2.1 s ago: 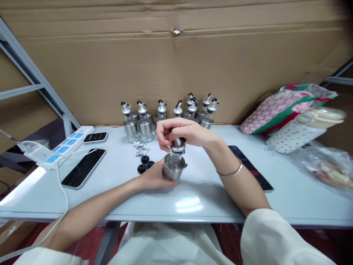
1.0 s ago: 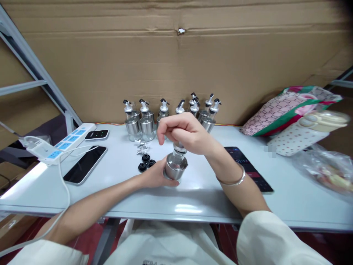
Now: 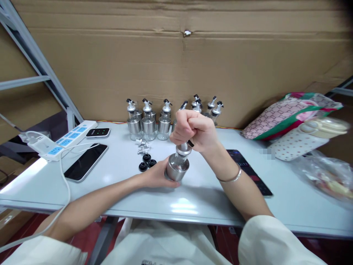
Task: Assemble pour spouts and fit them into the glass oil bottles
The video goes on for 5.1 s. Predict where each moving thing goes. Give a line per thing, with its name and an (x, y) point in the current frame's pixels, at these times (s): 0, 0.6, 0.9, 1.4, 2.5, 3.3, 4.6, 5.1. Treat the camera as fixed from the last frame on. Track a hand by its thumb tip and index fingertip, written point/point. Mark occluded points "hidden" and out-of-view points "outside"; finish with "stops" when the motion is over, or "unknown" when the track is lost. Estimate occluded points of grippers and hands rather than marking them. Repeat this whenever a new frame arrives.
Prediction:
glass oil bottle with steel sleeve: (178, 166) (177, 169) (176, 167) (171, 160) (181, 126) stops
assembled silver pour spout with black lever: (184, 148) (186, 151) (188, 145) (172, 127) (186, 110) (184, 108) stops
silver spout body: hidden hidden hidden hidden hidden hidden (173, 149) (171, 158)
left hand: (180, 186)/(181, 167) (180, 188)/(182, 170) (181, 186)/(182, 166) (177, 171)/(173, 157) (177, 171)/(177, 156) (176, 176)/(181, 175) (173, 161)/(169, 159) (175, 166)/(180, 159)
right hand: (183, 131)/(189, 130) (184, 131)/(192, 130) (184, 132)/(188, 132) (173, 142)/(167, 129) (185, 115)/(182, 113) (154, 138)/(154, 140) (175, 156)/(180, 159) (178, 166)/(176, 169)

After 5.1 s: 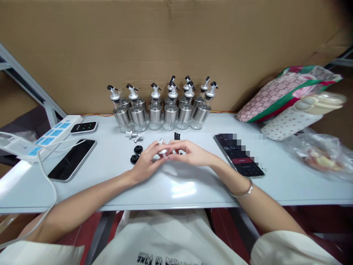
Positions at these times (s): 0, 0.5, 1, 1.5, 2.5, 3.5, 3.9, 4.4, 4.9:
silver spout body: (162, 148) (168, 157) (167, 154) (166, 155) (166, 155) (168, 157) stops
left hand: (167, 157)/(171, 148) (167, 168)/(174, 163) (167, 165)/(171, 159) (166, 165)/(171, 159) (165, 162)/(169, 160) (167, 164)/(170, 162) stops
right hand: (169, 156)/(168, 159) (178, 157)/(175, 158) (174, 146)/(172, 146) (170, 147)/(172, 148) (175, 150)/(173, 150) (175, 152)/(173, 156) (178, 157)/(180, 153) (179, 155)/(179, 155) (182, 148)/(178, 153)

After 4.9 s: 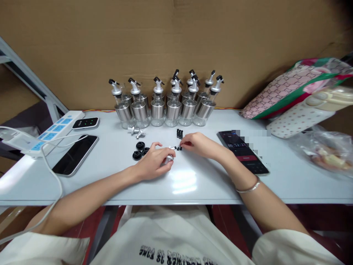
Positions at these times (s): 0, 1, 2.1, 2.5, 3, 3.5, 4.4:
silver spout body: (170, 154) (170, 154) (172, 142) (172, 144) (176, 137) stops
round black stopper: (145, 151) (145, 151) (145, 151) (149, 149) (151, 147) (161, 144) (169, 140)
left hand: (169, 161)/(173, 159) (169, 161)/(172, 159) (149, 138)/(150, 136) (154, 149)/(150, 145) (156, 149)/(158, 140) (165, 148)/(158, 147) (164, 142)/(160, 144)
right hand: (184, 145)/(180, 150) (184, 146)/(180, 147) (175, 140)/(173, 143) (173, 146)/(172, 144) (177, 136)/(181, 137) (174, 138)/(175, 139) (177, 137)/(177, 137)

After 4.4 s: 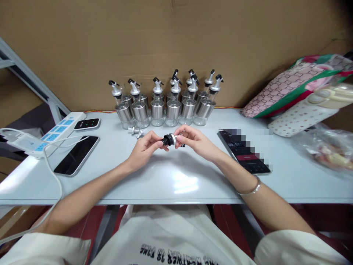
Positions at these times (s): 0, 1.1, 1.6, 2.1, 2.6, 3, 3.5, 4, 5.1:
round black stopper: (168, 140) (170, 144) (169, 145) (169, 146) (168, 145) (168, 147) (168, 148) (168, 146) (167, 153)
left hand: (164, 142)/(159, 144) (166, 147)/(173, 134) (167, 148)/(174, 138) (166, 147)/(171, 140) (169, 146)/(169, 141) (167, 147)/(168, 143) (169, 152)/(166, 144) (168, 149)/(163, 148) (165, 158)/(159, 160)
right hand: (176, 137)/(176, 137) (176, 141)/(177, 141) (175, 143)/(176, 143) (175, 144)/(176, 145) (171, 140)/(172, 141) (169, 148)/(170, 143) (170, 151)/(169, 145) (170, 150)/(170, 142) (170, 159)/(168, 151)

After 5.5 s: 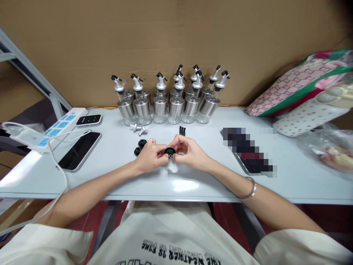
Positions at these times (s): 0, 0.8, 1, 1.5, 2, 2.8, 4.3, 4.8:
silver spout body: hidden hidden hidden (171, 142) (172, 141) (174, 149) (166, 146) (167, 147)
round black stopper: (170, 152) (171, 151) (171, 152) (171, 148) (171, 147) (173, 159) (162, 152) (163, 152)
black spout lever: (185, 131) (185, 131) (185, 131) hidden hidden (185, 132) (179, 133) (173, 138)
small black spout tip: hidden hidden hidden hidden (171, 134) (173, 144) (168, 138) (169, 139)
left hand: (167, 156)/(160, 158) (170, 153)/(166, 159) (170, 152)/(165, 159) (169, 150)/(166, 152) (171, 152)/(173, 143) (171, 161)/(179, 157) (164, 154)/(169, 131) (165, 155)/(171, 133)
right hand: (170, 158)/(173, 151) (174, 156)/(173, 150) (172, 155)/(175, 151) (173, 155)/(176, 146) (173, 152)/(178, 144) (189, 135)/(184, 136) (183, 138)/(186, 139) (175, 142)/(180, 143)

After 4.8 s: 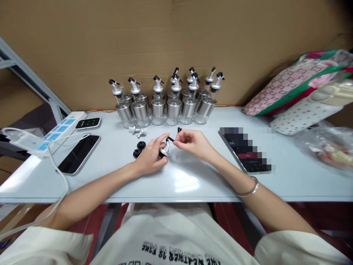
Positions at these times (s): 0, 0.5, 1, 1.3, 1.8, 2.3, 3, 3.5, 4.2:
left hand: (164, 157)/(169, 135) (163, 156)/(169, 135) (165, 154)/(169, 133) (166, 154)/(168, 132) (166, 154)/(168, 132) (163, 154)/(169, 136) (163, 156)/(169, 139) (164, 157)/(169, 136) (170, 161)/(171, 137)
right hand: (173, 143)/(178, 144) (174, 141)/(178, 142) (174, 142)/(178, 142) (173, 142)/(177, 143) (172, 144)/(177, 143) (170, 149)/(175, 146) (171, 150)/(170, 149) (172, 149)/(168, 152) (170, 148)/(168, 152)

